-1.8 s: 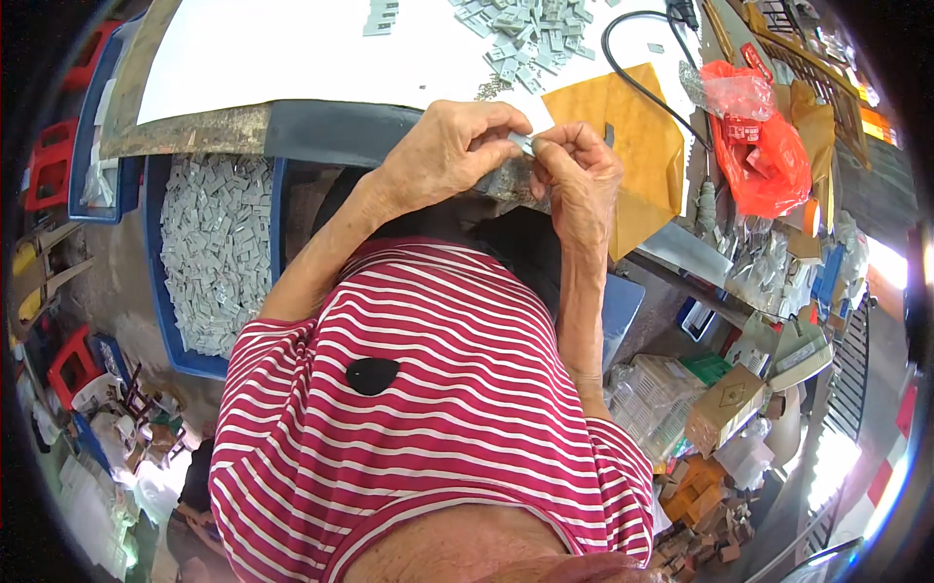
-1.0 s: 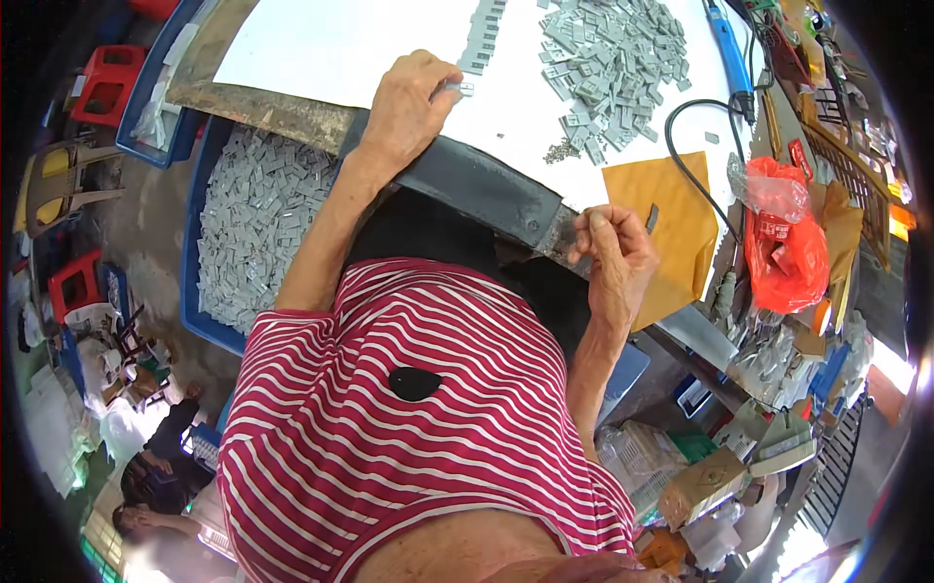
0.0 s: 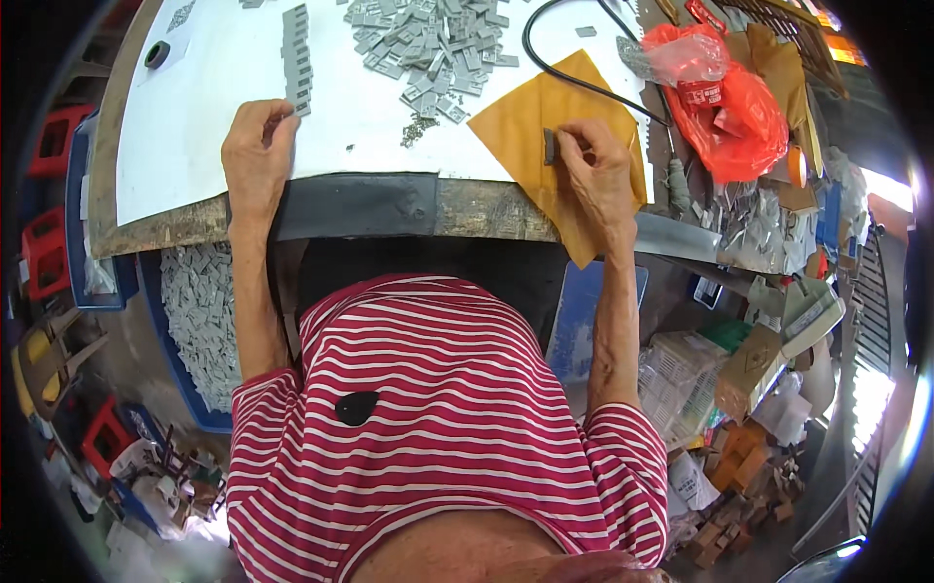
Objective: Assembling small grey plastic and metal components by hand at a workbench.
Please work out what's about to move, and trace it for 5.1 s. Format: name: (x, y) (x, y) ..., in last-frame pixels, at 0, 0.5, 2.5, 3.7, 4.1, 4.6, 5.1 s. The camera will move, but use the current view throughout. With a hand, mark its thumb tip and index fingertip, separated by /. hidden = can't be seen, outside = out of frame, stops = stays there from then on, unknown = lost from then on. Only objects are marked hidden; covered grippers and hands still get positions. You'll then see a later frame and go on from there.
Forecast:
small grey plastic piece: hidden hidden (465, 139) (464, 149) (463, 151) (482, 165) (468, 166)
left hand: (288, 120)/(285, 108) (314, 125)/(315, 111) (455, 136)/(467, 122) (469, 159)/(474, 134) (462, 160)/(472, 147) (469, 170)/(487, 152) (462, 175)/(474, 152)
right hand: (568, 138)/(569, 131) (560, 143)/(562, 144) (530, 143)/(524, 138) (491, 164)/(492, 157) (502, 167)/(502, 160) (501, 166)/(501, 159) (488, 172)/(492, 165)

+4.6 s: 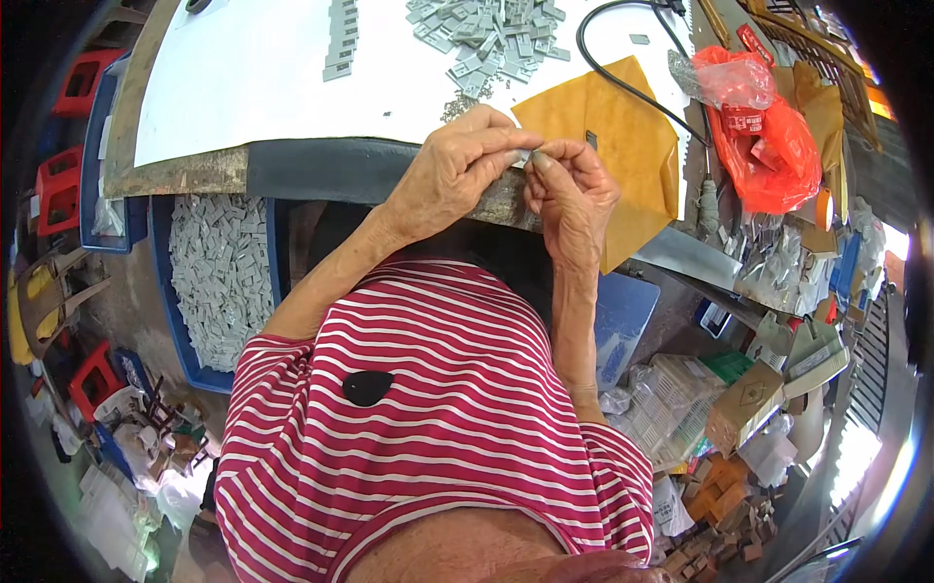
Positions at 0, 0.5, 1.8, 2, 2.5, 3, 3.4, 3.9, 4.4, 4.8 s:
small grey plastic piece: (524, 153) (509, 152) (509, 158) (507, 159) (502, 155) (487, 149) (370, 110) (340, 95) (338, 82) (336, 83)
left hand: (510, 155)/(531, 140) (502, 159)/(517, 139) (501, 169)/(504, 146) (499, 171)/(503, 149) (495, 167)/(499, 145) (478, 158)/(483, 136) (377, 114)/(372, 94) (339, 102)/(332, 88) (335, 85)/(329, 75) (454, 71)/(449, 60)
right hand: (543, 157)/(543, 150) (529, 161)/(533, 155) (533, 158)/(528, 149) (531, 157)/(526, 150) (525, 155)/(520, 147) (511, 146)/(506, 142) (515, 148)/(504, 142) (517, 160)/(507, 153) (535, 171)/(525, 164) (547, 177)/(540, 168)

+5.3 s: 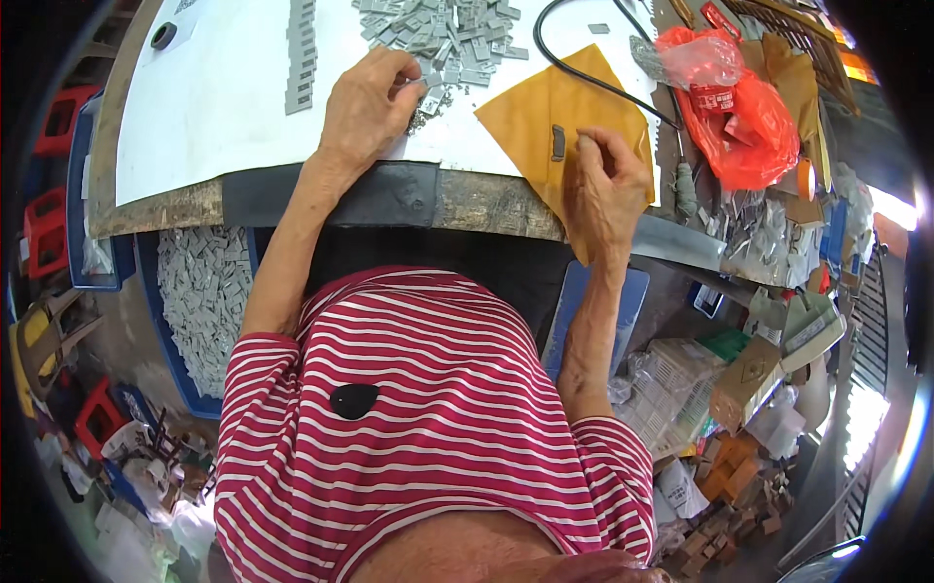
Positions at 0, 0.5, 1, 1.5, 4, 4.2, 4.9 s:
small grey plastic piece: (428, 82) (431, 87) (443, 105) (476, 123) (470, 136) stops
left hand: (417, 87)/(412, 77) (417, 93)/(410, 84) (429, 112)/(422, 99) (466, 128)/(467, 117) (459, 119)/(464, 122) (459, 121)/(468, 124) (456, 125)/(464, 131)
right hand: (582, 141)/(580, 136) (565, 134)/(566, 131) (569, 138)/(567, 131) (574, 135)/(576, 129) (491, 141)/(493, 134) (486, 141)/(490, 135) (478, 143)/(481, 135)

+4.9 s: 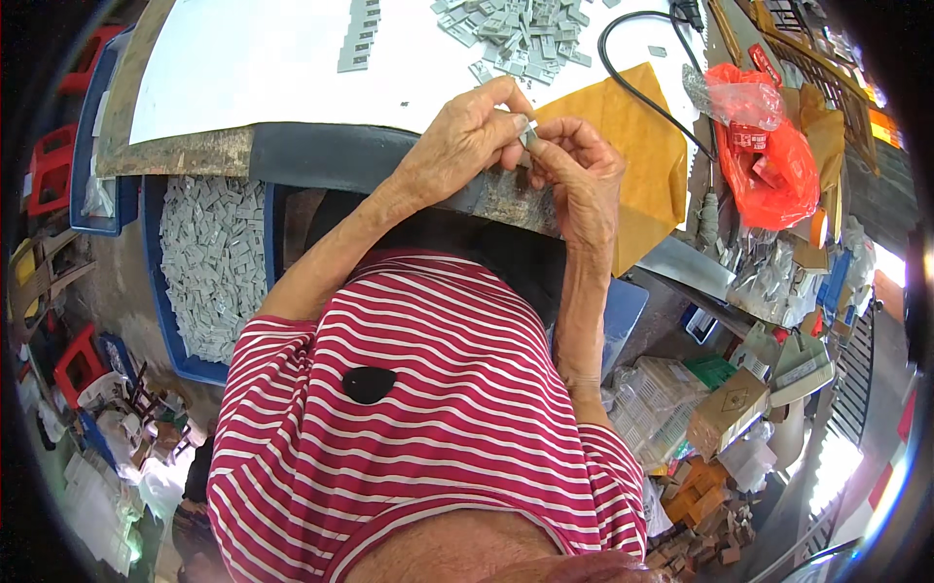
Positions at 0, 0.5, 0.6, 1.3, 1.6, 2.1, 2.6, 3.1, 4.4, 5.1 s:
small grey plastic piece: (527, 136) (528, 147) (527, 147) (502, 135) (429, 79) outside hidden hidden hidden hidden
left hand: (519, 118)/(524, 126) (523, 132)/(525, 141) (525, 132)/(532, 137) (490, 146)/(500, 123) (423, 89)/(427, 67) outside outside outside (442, 57)/(457, 27) (444, 59)/(454, 27)
right hand: (536, 140)/(538, 132) (533, 156)/(535, 146) (535, 155)/(538, 145) (525, 136)/(524, 129) (512, 104)/(499, 97) (531, 133)/(518, 124) (529, 149)/(515, 140) (535, 161)/(521, 150) (610, 155)/(614, 151) (615, 155)/(619, 151)

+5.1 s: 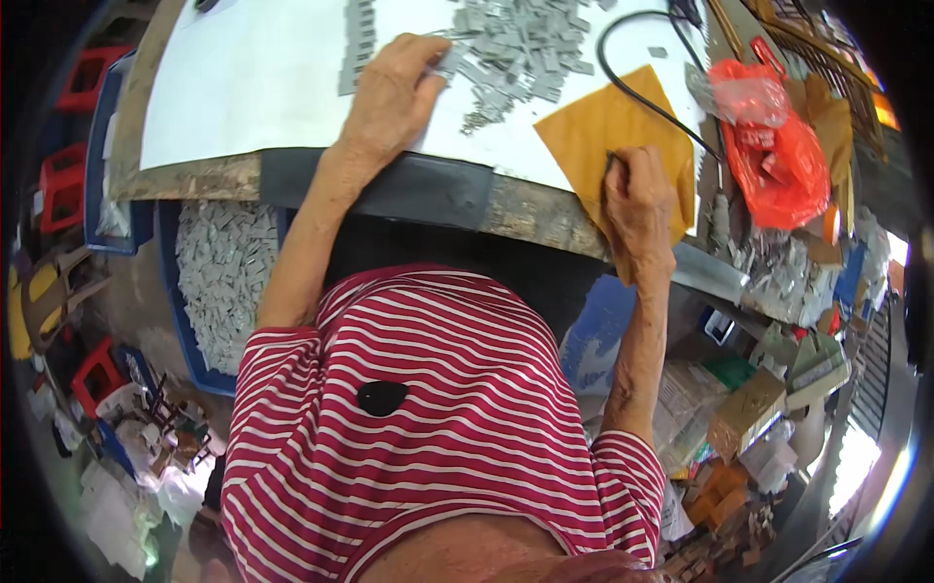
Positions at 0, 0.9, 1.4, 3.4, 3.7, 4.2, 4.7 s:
small grey plastic piece: hidden (455, 53) (458, 64) (511, 166) stops
left hand: (440, 77)/(447, 44) (445, 70)/(443, 52) (446, 72)/(459, 47) (502, 153)/(513, 150) (504, 154)/(517, 153) (513, 157)/(522, 147) (503, 174)/(507, 151)
right hand: (618, 162)/(622, 158) (580, 167)/(582, 164) (565, 166)/(565, 157) (522, 172)/(525, 161) (524, 172)/(525, 162) (542, 157)/(536, 153) (536, 157)/(529, 153)

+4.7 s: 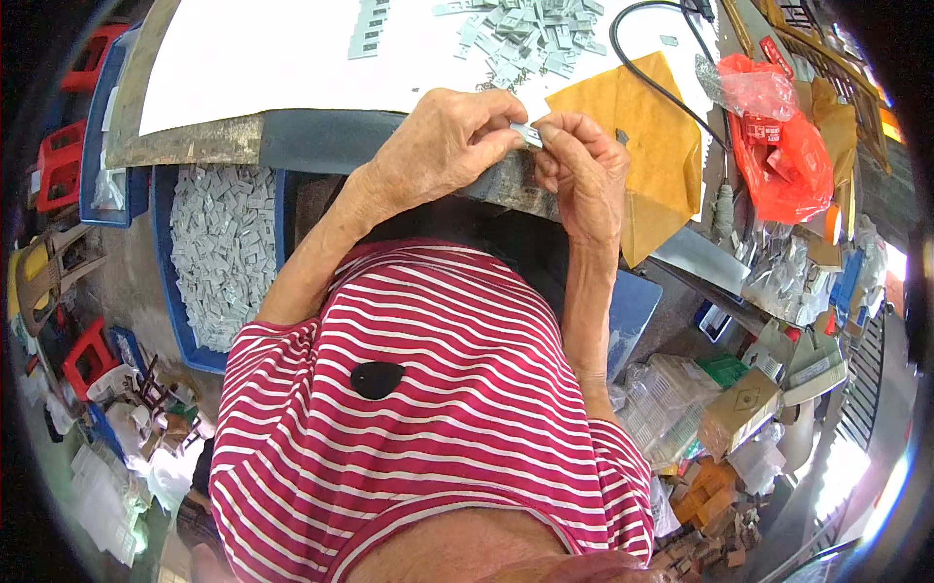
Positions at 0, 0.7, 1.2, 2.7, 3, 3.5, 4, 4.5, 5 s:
small grey plastic piece: (527, 134) (523, 136) (521, 134) outside outside outside outside outside hidden
small grey plastic piece: hidden hidden hidden (457, 11) (457, 11) (449, 12) (442, 25) (459, 50) (512, 105)
left hand: (515, 142)/(519, 120) (510, 146)/(513, 124) (505, 145)/(512, 121) outside (439, 3)/outside (441, 12)/(441, 2) (441, 25)/(438, 16) (457, 59)/(453, 42) (518, 111)/(522, 96)
right hand: (549, 128)/(541, 125) (543, 131)/(533, 130) (543, 132)/(532, 128) (543, 154)/(533, 150) (556, 161)/(546, 155) (650, 152)/(646, 146) (631, 144)/(633, 138) (631, 142)/(635, 140) (644, 143)/(638, 144)

